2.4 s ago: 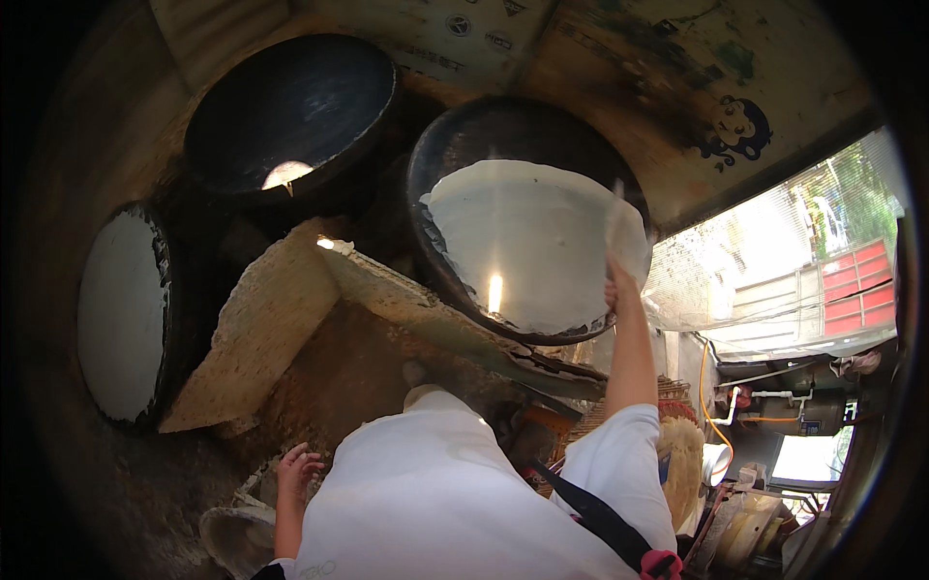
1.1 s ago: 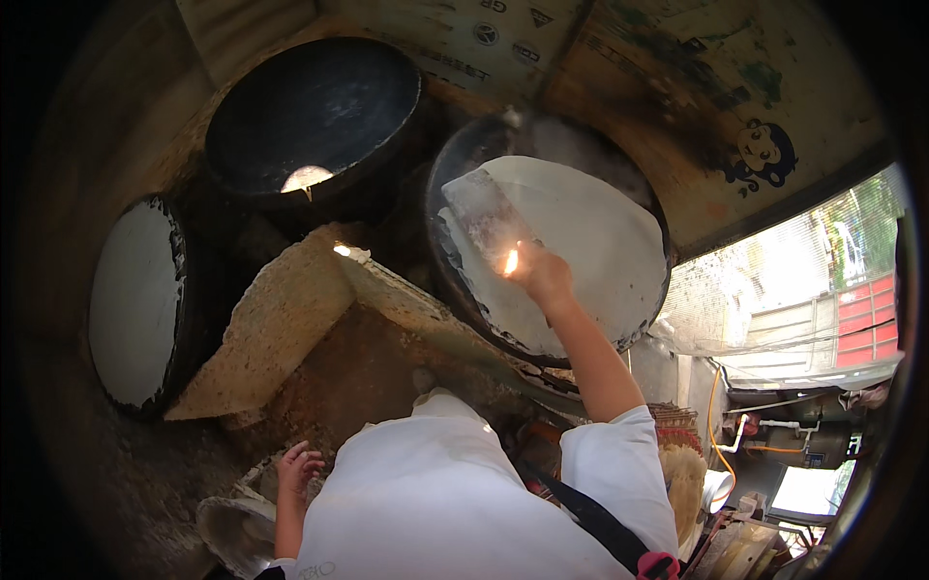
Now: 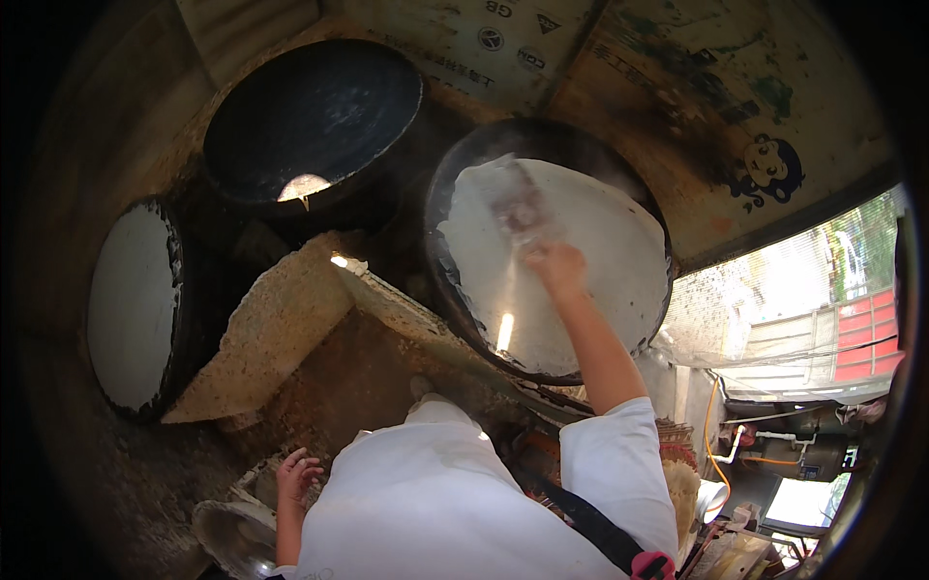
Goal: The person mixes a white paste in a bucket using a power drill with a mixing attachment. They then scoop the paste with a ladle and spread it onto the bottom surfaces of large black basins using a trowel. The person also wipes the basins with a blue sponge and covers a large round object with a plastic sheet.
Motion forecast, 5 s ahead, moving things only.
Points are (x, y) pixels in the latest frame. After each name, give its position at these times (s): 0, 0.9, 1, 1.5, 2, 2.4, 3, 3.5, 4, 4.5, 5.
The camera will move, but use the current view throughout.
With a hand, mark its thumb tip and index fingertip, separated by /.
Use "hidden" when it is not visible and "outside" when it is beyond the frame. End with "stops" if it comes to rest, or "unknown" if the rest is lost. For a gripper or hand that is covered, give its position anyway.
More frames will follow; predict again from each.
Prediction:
flat wooden spreading trowel: (518, 206) (500, 200) (550, 188) (602, 188) (584, 178) (608, 188) (596, 170) (659, 206) (344, 219) (284, 486) (312, 510)
left hand: (303, 460)/(303, 450) (302, 456)/(301, 446) (302, 457)/(301, 447) (301, 452)/(300, 443) (302, 453)/(302, 443) (305, 454)/(303, 444) (307, 456)/(306, 447) (311, 457)/(309, 448) (322, 509)/(320, 499) outside outside
right hand: (537, 263)/(543, 254) (522, 244)/(531, 240) (553, 237)/(561, 231) (598, 213)/(601, 234) (581, 216)/(585, 212) (606, 198)/(610, 218) (599, 205)/(612, 206) (649, 231)/(670, 234) (398, 239)/(396, 206) (310, 490)/(289, 484) (340, 524)/(313, 506)

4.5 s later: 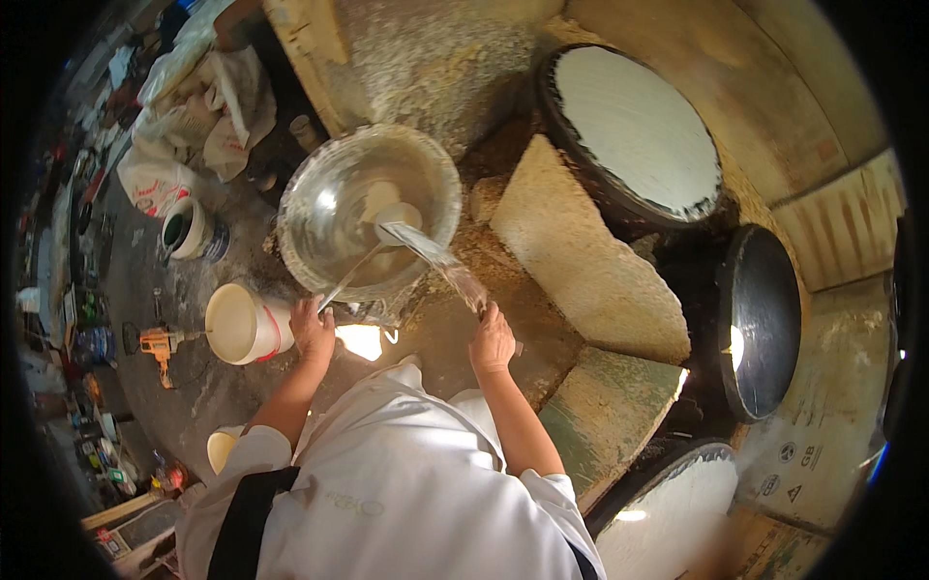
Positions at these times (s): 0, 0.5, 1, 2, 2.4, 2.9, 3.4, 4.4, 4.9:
flat wooden spreading trowel: (440, 262) (403, 286) (339, 283) stops
long-handled metal ladle: (363, 261) (349, 263) (382, 258) hidden hidden hidden hidden hidden hidden
long thin metal spatula: hidden hidden hidden (507, 569) (611, 500) (525, 548) (529, 575) (755, 425) (757, 420)
left hand: (330, 314)/(321, 302) (302, 300)/(295, 305) (319, 229)/(323, 224) (457, 291)/(458, 290) (478, 291)/(483, 286) (518, 303)/(513, 303) (502, 264)/(506, 262) (471, 246)/(471, 243) (480, 276)/(482, 266)
right hand: (481, 326)/(493, 304) (425, 346)/(451, 319) (474, 426)/(487, 423) (486, 556)/(493, 563) (555, 533)/(574, 530) (459, 568)/(482, 570) (510, 562)/(518, 571) (743, 428)/(740, 424) (740, 429)/(738, 425)

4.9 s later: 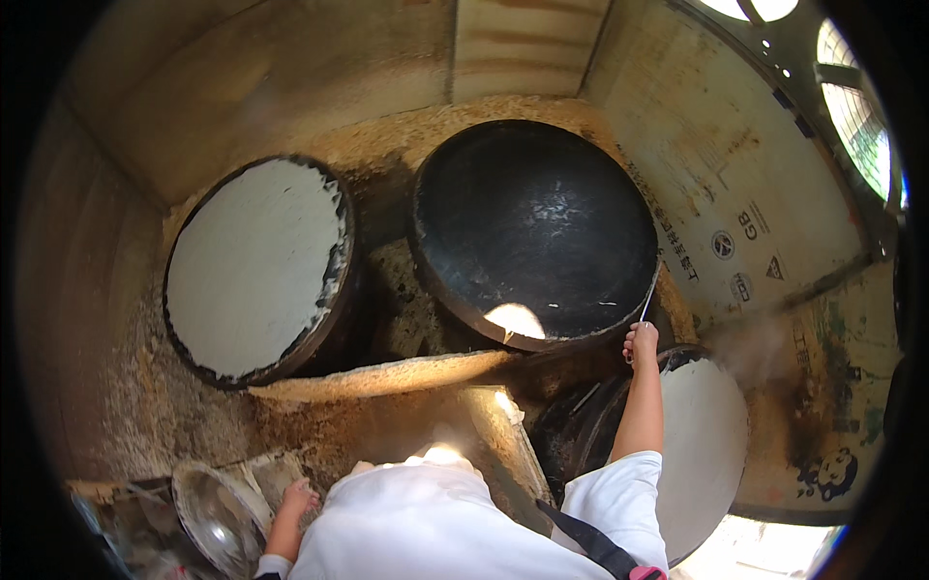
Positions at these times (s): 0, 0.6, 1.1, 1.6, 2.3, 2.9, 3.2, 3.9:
long thin metal spatula: (647, 297) (573, 384) (245, 391) (302, 408) (319, 437) (317, 426) (374, 393) (251, 499)
left hand: (307, 491)/(306, 478) (314, 495)/(314, 483) (313, 500)/(313, 487) (314, 530)/(310, 519) (323, 510)/(320, 498) (326, 513)/(322, 503) (318, 489)/(316, 478) (290, 532)/(292, 521)
right hand: (638, 327)/(632, 328) (542, 405)/(539, 409) (297, 477)/(297, 460) (333, 428)/(316, 409) (368, 460)/(374, 463) (359, 450)/(362, 456) (418, 420)/(412, 424) (293, 504)/(288, 500)

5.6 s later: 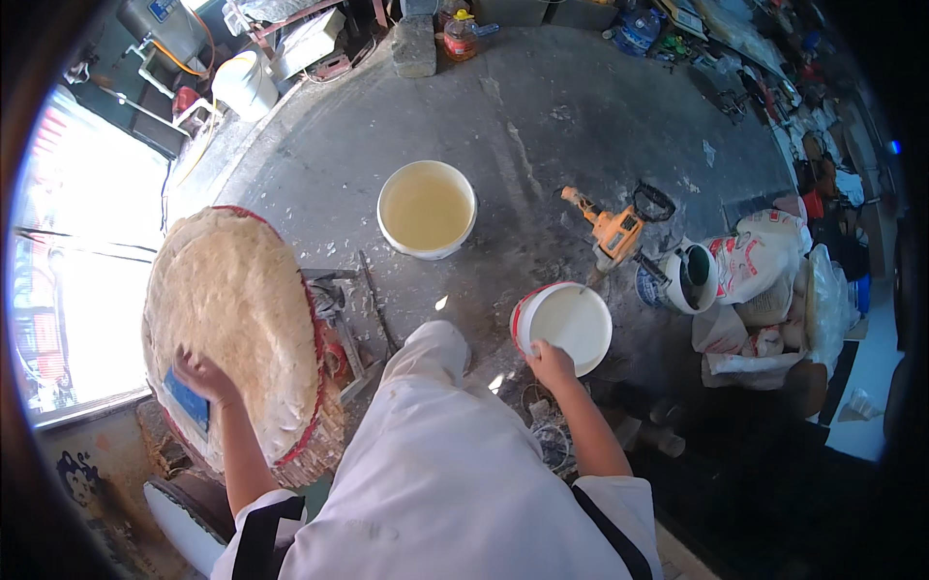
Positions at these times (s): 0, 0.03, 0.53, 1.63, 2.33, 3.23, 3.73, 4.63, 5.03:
left hand: (196, 366)/(181, 356) (207, 347)/(190, 333) (361, 181)/(359, 177) (501, 32)/(499, 39) (648, 27)/(646, 29) (710, 38)/(709, 40) (691, 38)/(687, 38) (755, 42)/(753, 38) (730, 41)/(727, 40)
right hand: (527, 361)/(532, 351) (533, 345)/(538, 335) (605, 201)/(607, 195) (652, 94)/(652, 93) (707, 125)/(704, 128) (743, 106)/(742, 107) (754, 100)/(753, 102) (769, 79)/(768, 80) (770, 86)/(769, 87)

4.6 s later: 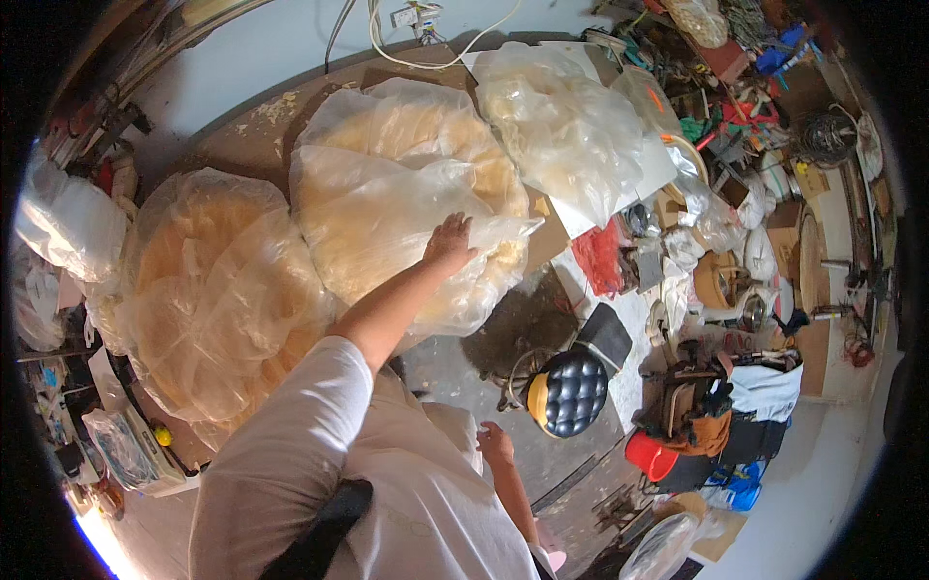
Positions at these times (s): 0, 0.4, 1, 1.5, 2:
large clear plastic bag: (409, 203) (396, 210) (382, 215) (393, 247) (389, 208)
left hand: (468, 250)/(469, 220) (311, 356)/(308, 347) (355, 288)/(315, 266) (359, 340)/(335, 309) (287, 222)/(290, 228)
right hand: (479, 436)/(481, 426) (523, 386)/(524, 383) (422, 237)/(401, 220) (607, 298)/(607, 298) (503, 157)/(488, 128)

